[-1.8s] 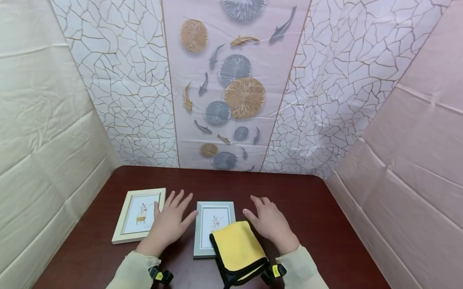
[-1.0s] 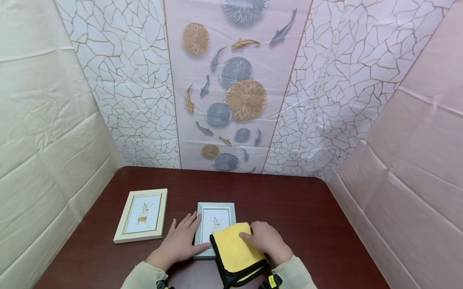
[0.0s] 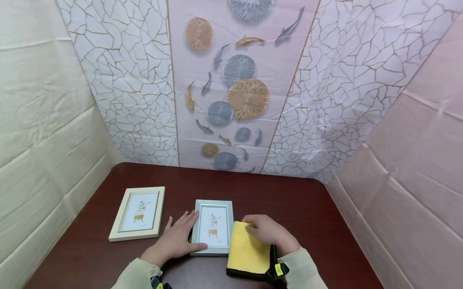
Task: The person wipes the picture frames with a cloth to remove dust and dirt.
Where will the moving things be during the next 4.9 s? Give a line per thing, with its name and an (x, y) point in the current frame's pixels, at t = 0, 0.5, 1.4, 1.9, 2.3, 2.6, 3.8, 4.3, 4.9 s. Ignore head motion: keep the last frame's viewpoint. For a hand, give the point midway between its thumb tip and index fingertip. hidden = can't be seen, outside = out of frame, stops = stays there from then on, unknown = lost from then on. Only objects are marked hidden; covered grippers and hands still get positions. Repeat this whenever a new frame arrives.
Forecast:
yellow and black cloth: (250, 250) (247, 246) (249, 250) (250, 250) (251, 250) (249, 245) (247, 224) (247, 221) (245, 219)
right hand: (248, 225) (243, 223) (237, 241) (237, 234) (237, 231) (237, 229) (235, 210) (234, 205) (234, 203)

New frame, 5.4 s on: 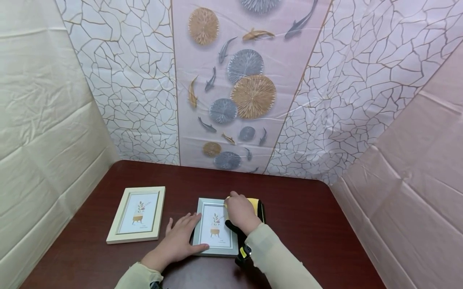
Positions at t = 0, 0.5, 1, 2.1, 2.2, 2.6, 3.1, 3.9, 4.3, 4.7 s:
yellow and black cloth: (245, 218) (238, 213) (231, 211) (238, 212) (241, 213) (248, 216) (251, 219) (252, 224) (253, 228) (253, 233)
right hand: (232, 205) (223, 206) (216, 205) (223, 207) (226, 207) (234, 205) (239, 206) (241, 213) (246, 219) (246, 224)

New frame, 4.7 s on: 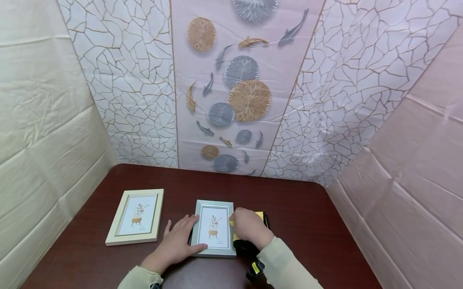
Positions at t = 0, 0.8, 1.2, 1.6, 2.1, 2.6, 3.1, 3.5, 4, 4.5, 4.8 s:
yellow and black cloth: (250, 233) (251, 241) (253, 247) (253, 252) (254, 258) (255, 260) (255, 262) (256, 261) (250, 257) (245, 257) (245, 258)
right hand: (243, 224) (241, 234) (243, 241) (245, 248) (244, 251) (243, 254) (243, 256) (240, 250) (238, 241) (228, 250) (232, 252)

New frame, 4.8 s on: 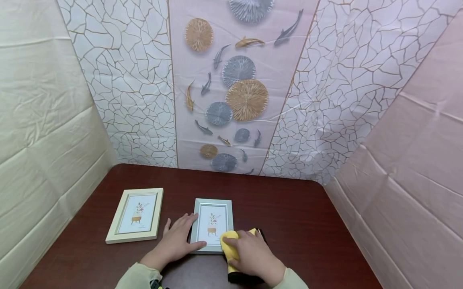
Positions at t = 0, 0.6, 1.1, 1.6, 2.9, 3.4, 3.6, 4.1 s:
yellow and black cloth: (244, 254) (240, 249) (239, 246) (239, 242) (238, 228) (238, 224) (238, 222) (237, 220)
right hand: (230, 249) (233, 244) (234, 241) (234, 237) (233, 220) (233, 215) (233, 213) (232, 210)

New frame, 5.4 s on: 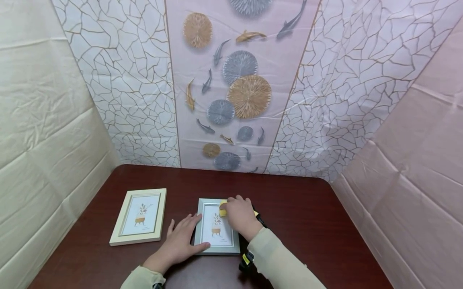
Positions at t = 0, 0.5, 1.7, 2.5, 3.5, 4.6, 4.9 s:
yellow and black cloth: (238, 218) (238, 218) (237, 221) (235, 234) (236, 246) stops
right hand: (230, 209) (229, 208) (228, 213) (229, 229) (229, 242) (223, 245) (222, 245)

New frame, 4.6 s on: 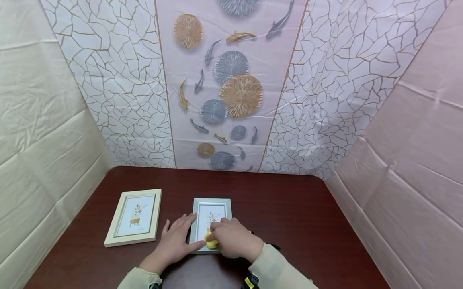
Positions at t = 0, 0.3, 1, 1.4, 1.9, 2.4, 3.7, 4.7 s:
yellow and black cloth: (227, 244) (229, 243) (230, 228) (229, 224) (229, 220) (228, 217) (226, 216) (221, 214)
right hand: (217, 243) (217, 243) (219, 223) (219, 219) (219, 214) (218, 209) (216, 210) (210, 210)

